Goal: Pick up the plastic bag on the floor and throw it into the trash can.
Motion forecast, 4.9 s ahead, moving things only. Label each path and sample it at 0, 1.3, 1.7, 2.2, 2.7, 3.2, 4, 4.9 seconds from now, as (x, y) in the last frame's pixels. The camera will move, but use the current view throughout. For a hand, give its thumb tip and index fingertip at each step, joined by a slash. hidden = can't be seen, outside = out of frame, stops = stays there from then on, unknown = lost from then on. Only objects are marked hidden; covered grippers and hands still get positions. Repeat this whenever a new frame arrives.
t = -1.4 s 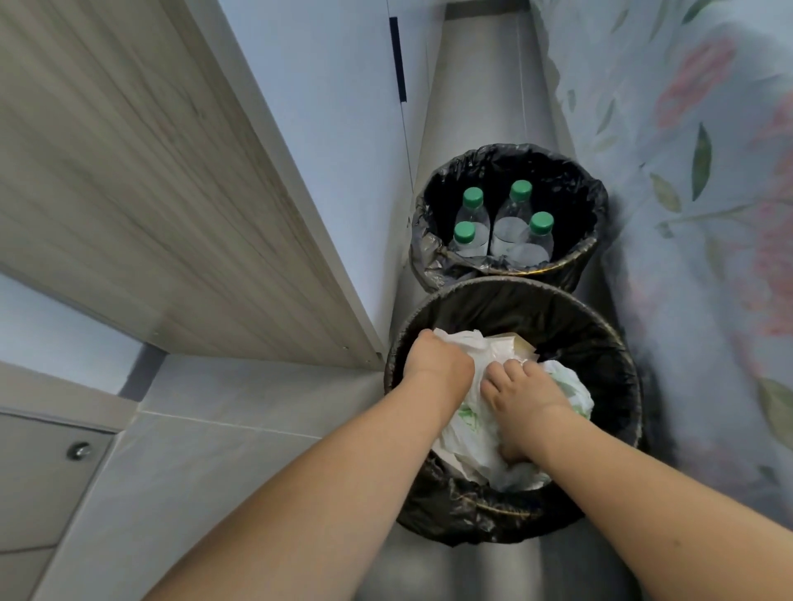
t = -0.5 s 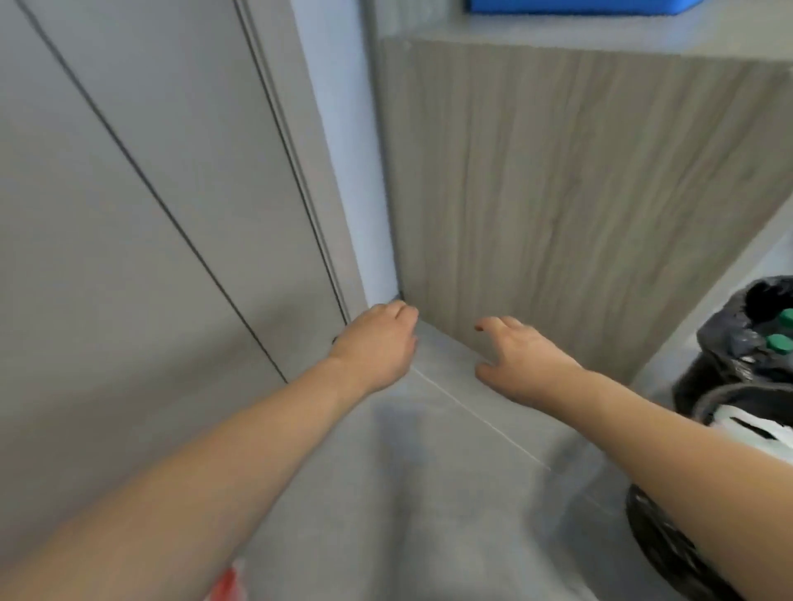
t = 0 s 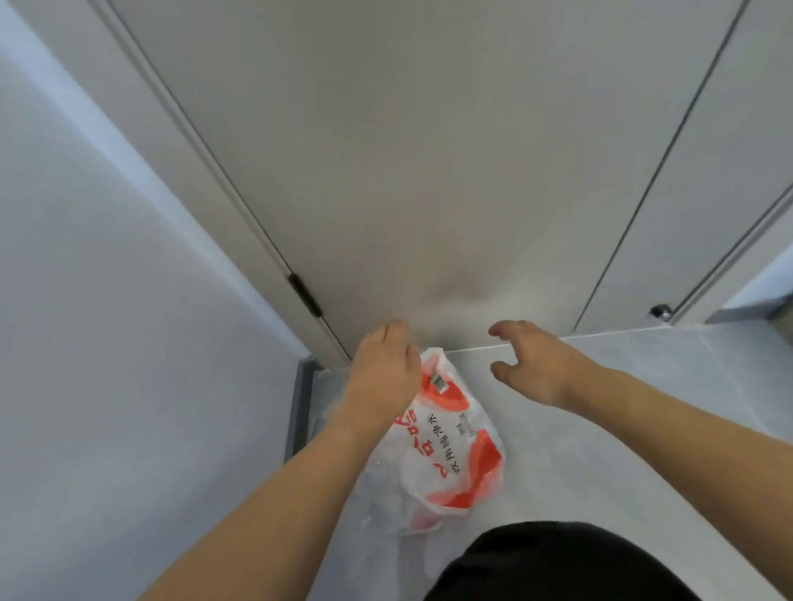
red and white printed plastic wrapper: (436, 444) (568, 464) outside hidden hidden hidden outside outside
clear plastic container with blue label: hidden (416, 398) (698, 361) hidden hidden hidden hidden hidden
left hand: (406, 346)/(403, 331) (431, 408)/(394, 379) (725, 339)/(655, 309) unknown
right hand: (492, 364)/(490, 326) (534, 372)/(539, 358) outside unknown

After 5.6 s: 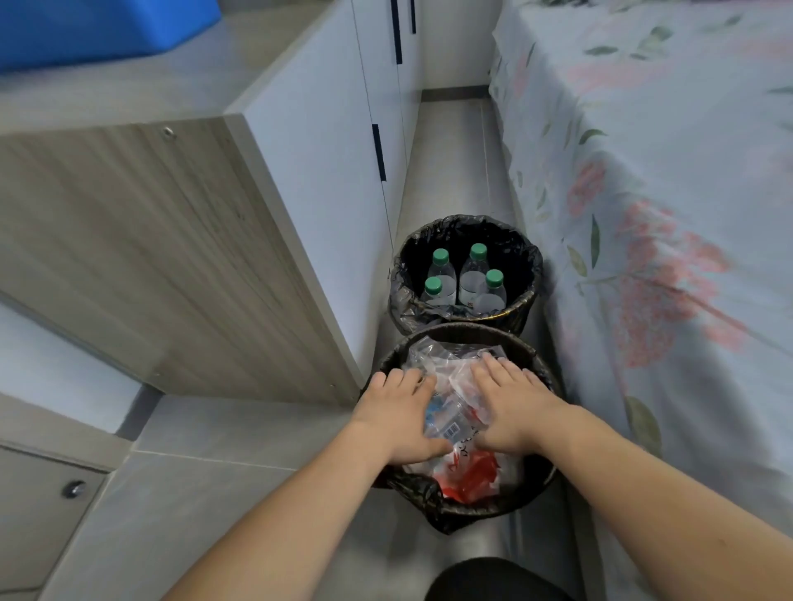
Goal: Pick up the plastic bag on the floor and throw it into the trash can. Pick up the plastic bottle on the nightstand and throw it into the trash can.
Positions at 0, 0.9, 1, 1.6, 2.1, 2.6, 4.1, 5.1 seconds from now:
red and white printed plastic wrapper: (463, 427) (467, 388) (467, 388) (467, 388) (467, 388) hidden hidden hidden
clear plastic container with blue label: (442, 415) (414, 409) (414, 409) (414, 409) hidden hidden hidden hidden
left hand: (454, 439)/(433, 365) (439, 174)/(431, 114) outside unknown
right hand: (467, 431)/(471, 353) (480, 202)/(514, 127) (530, 1)/outside unknown

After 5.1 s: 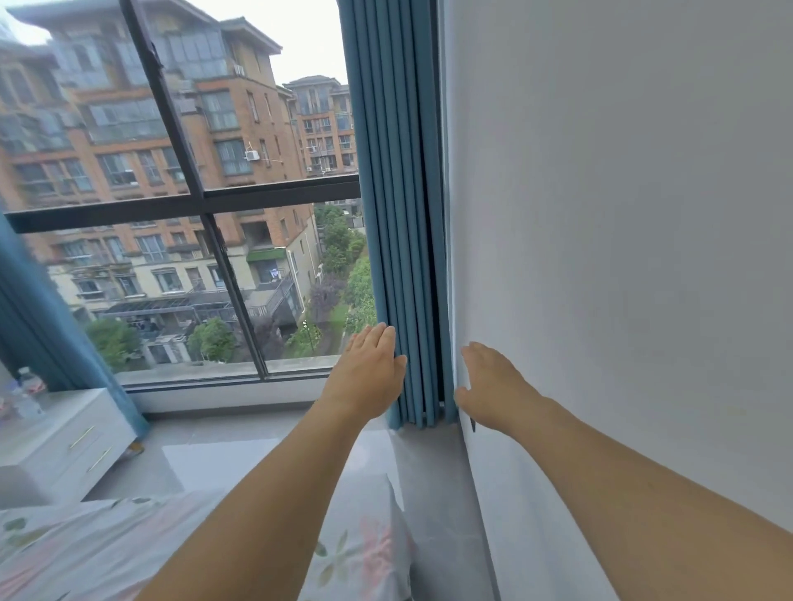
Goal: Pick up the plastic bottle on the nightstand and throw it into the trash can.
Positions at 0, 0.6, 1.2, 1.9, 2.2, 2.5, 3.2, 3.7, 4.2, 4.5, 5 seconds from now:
left hand: (400, 352)/(390, 322) (390, 274)/(383, 257) (375, 225)/(370, 214) (348, 213)/(342, 205) (298, 211)/(289, 203) (229, 225)/(213, 218) (156, 249)/(135, 247) (69, 271)/(46, 268) (11, 277)/outside outside outside
right hand: (464, 383)/(465, 358) (427, 289)/(431, 278) (406, 232)/(410, 222) (366, 223)/(362, 215) (327, 219)/(323, 211) (260, 227)/(251, 220) (190, 245)/(172, 238) (113, 262)/(101, 260) (58, 271)/(45, 269) (33, 295)/(29, 297) (5, 352)/outside

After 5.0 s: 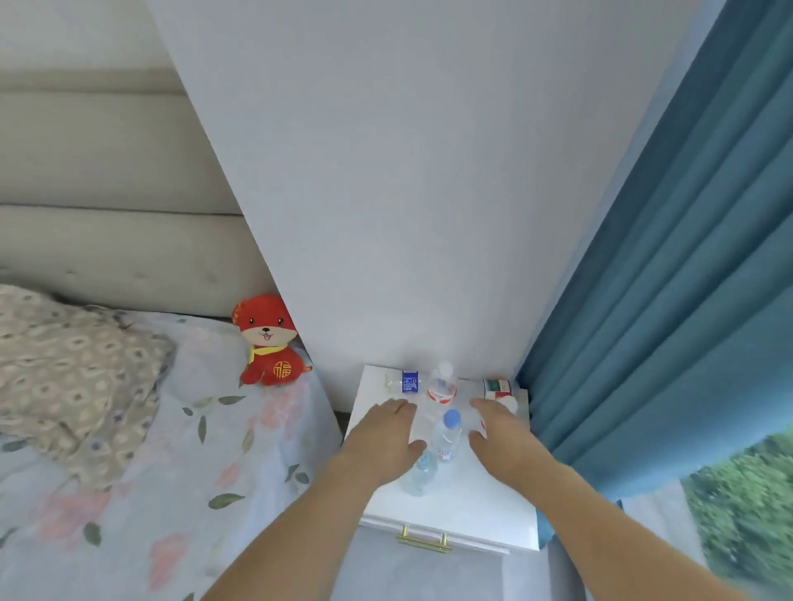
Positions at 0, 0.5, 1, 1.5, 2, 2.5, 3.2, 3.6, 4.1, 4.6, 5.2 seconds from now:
pale blue tinted plastic bottle: (420, 471) (425, 456) (412, 443) (326, 436) outside hidden hidden hidden hidden hidden hidden
clear water bottle with blue cap: (449, 437) (446, 433) (435, 437) (368, 382) (67, 578) hidden hidden hidden hidden hidden hidden
left hand: (422, 437)/(410, 401) (428, 450)/(417, 435) (415, 428)/(407, 412) (307, 395)/(289, 392) outside unknown
right hand: (475, 426)/(472, 394) (445, 424)/(445, 406) (434, 424)/(436, 417) (366, 360)/(371, 343) outside unknown

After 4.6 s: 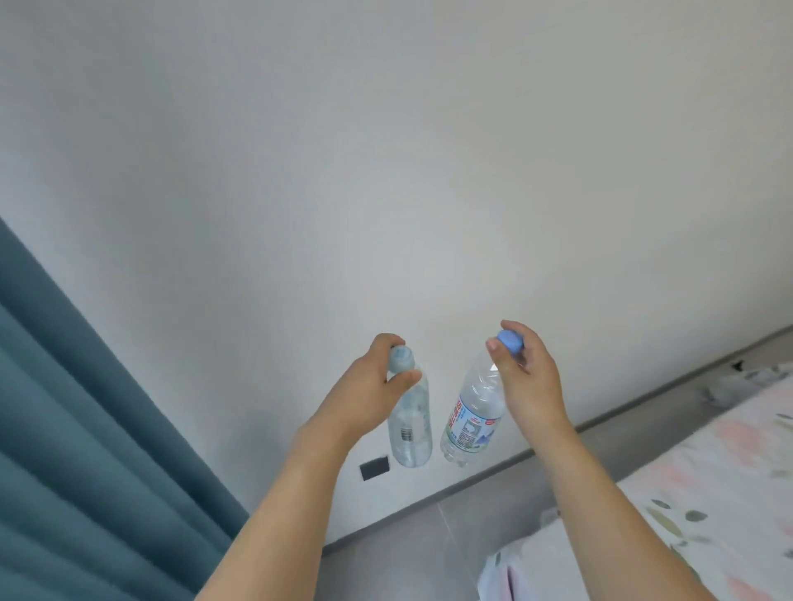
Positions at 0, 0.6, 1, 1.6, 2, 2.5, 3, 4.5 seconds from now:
pale blue tinted plastic bottle: (409, 413) (555, 293) (630, 268) (739, 225) outside outside outside outside
clear water bottle with blue cap: (477, 405) (601, 303) (681, 275) (791, 233) outside outside outside outside
left hand: (416, 366)/(409, 347) (575, 267)/(575, 258) (657, 243)/(653, 239) (766, 202)/(760, 199) outside outside outside outside
right hand: (493, 338)/(500, 322) (630, 260)/(642, 252) (720, 237)/(738, 232) outside outside outside outside outside

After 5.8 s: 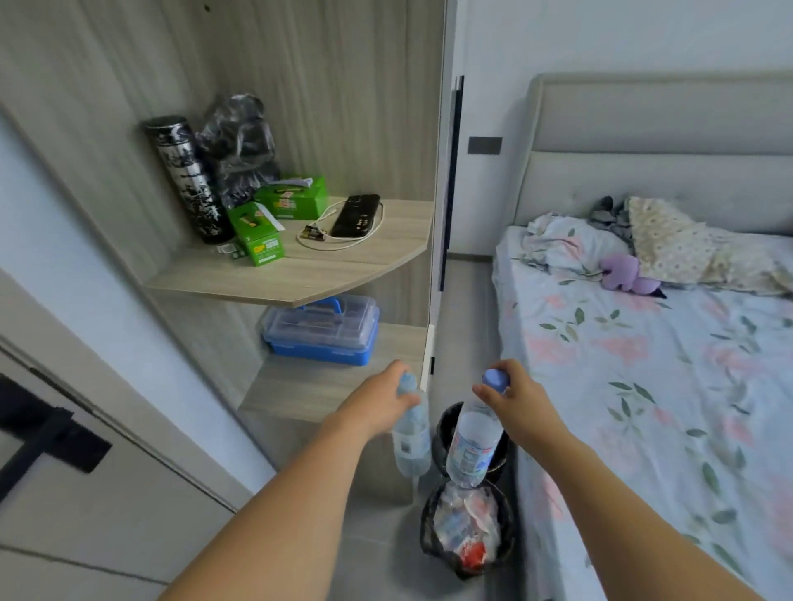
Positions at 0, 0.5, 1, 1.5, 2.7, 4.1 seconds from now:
pale blue tinted plastic bottle: (411, 429) (458, 368) (475, 434) (470, 450) (466, 460) (509, 393)
clear water bottle with blue cap: (476, 434) (500, 376) (495, 440) (487, 453) (480, 462) (524, 393)
left hand: (420, 392)/(411, 376) (465, 359)/(463, 351) (478, 418)/(472, 414) (474, 432)/(469, 424) (466, 460)/(462, 453) (578, 247)/(574, 225)
right hand: (475, 382)/(488, 371) (505, 367)/(516, 361) (498, 426)/(504, 421) (487, 434)/(493, 427) (482, 462)/(486, 457) (614, 286)/(626, 264)

